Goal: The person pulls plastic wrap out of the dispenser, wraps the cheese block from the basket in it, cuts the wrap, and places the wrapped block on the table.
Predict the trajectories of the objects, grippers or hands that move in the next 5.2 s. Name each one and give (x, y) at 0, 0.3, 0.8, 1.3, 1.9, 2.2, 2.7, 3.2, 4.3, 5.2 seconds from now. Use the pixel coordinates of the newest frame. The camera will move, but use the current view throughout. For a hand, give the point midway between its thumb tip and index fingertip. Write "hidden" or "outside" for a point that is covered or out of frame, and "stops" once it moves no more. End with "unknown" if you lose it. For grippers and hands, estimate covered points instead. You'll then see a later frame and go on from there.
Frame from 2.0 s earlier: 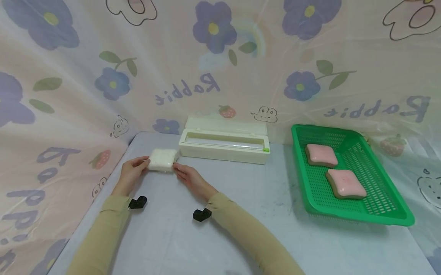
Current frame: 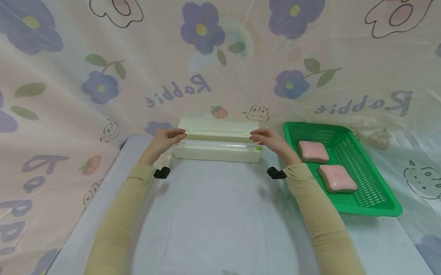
clear plastic wrap sheet: (218, 144) (218, 145) (218, 144) (218, 144) (218, 143) (217, 142) (218, 142) (217, 141) (217, 138) (217, 135)
left hand: (185, 135) (188, 136) (189, 142) (189, 144) (187, 138) (186, 137) (187, 139) (186, 138) (181, 132) (177, 127)
right hand: (254, 135) (252, 142) (251, 147) (251, 148) (251, 143) (250, 141) (252, 145) (252, 141) (255, 136) (258, 131)

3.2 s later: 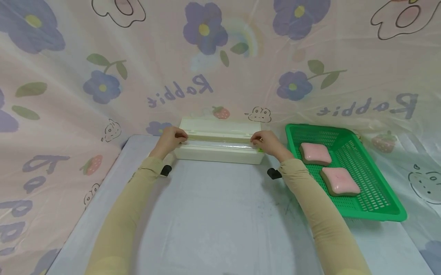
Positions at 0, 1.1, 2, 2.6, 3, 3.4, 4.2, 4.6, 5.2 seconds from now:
clear plastic wrap sheet: (219, 142) (219, 140) (219, 136) (218, 134) (218, 133) (218, 132) (218, 131) (218, 132) (216, 136)
left hand: (188, 139) (182, 133) (178, 127) (175, 123) (173, 120) (170, 120) (163, 119) (159, 120) (151, 128)
right hand: (254, 142) (257, 138) (261, 132) (263, 130) (266, 126) (269, 122) (273, 118) (275, 120) (278, 130)

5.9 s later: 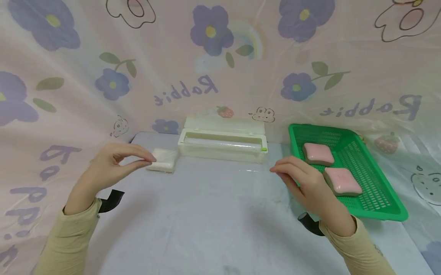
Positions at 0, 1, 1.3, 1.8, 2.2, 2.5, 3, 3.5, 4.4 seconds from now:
clear plastic wrap sheet: (216, 157) (217, 190) stops
left hand: (150, 165) (170, 227) (172, 227) (169, 222) stops
right hand: (277, 175) (257, 240) (255, 242) (258, 251) (263, 247) (276, 221) (336, 148) (343, 136) (343, 143)

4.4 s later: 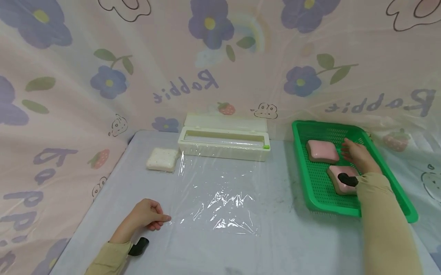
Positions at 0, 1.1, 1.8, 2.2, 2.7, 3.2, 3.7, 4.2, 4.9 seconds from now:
pink cheese block: (322, 151) (320, 148) (323, 148) (332, 138) (323, 131) (282, 138) (247, 161) (230, 179) (219, 190)
right hand: (348, 140) (336, 144) (341, 143) (352, 135) (347, 131) (303, 138) (265, 163) (247, 181) (236, 191)

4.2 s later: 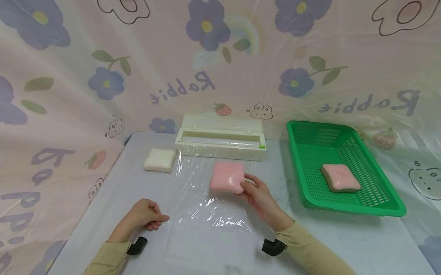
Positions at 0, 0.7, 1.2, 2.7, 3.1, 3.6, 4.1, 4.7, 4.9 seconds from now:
pink cheese block: (227, 178) (217, 188) stops
left hand: (165, 221) (165, 221) (165, 221) (167, 218) (170, 216) (170, 209) (168, 198) (168, 189) (170, 188)
right hand: (244, 179) (233, 190) (231, 194) (253, 218) (255, 228) (253, 224) (255, 210) (255, 202) (254, 202)

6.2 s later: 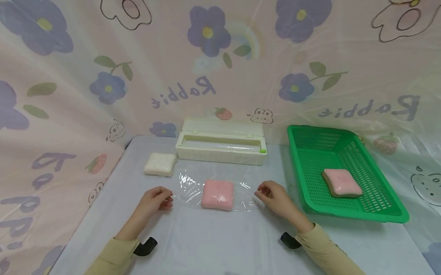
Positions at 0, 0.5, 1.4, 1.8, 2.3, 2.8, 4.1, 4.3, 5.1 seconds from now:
pink cheese block: (218, 195) (218, 195) (220, 194) (219, 192) (220, 183) (220, 172) (221, 165) stops
clear plastic wrap sheet: (217, 186) (217, 185) (218, 183) (219, 183) (220, 176) (220, 168) (221, 164) stops
left hand: (174, 194) (212, 205) (214, 200) (213, 197) (213, 181) (216, 164) (195, 163) (193, 159) (187, 158)
right hand: (258, 195) (230, 202) (229, 199) (229, 195) (231, 183) (234, 167) (253, 164) stops

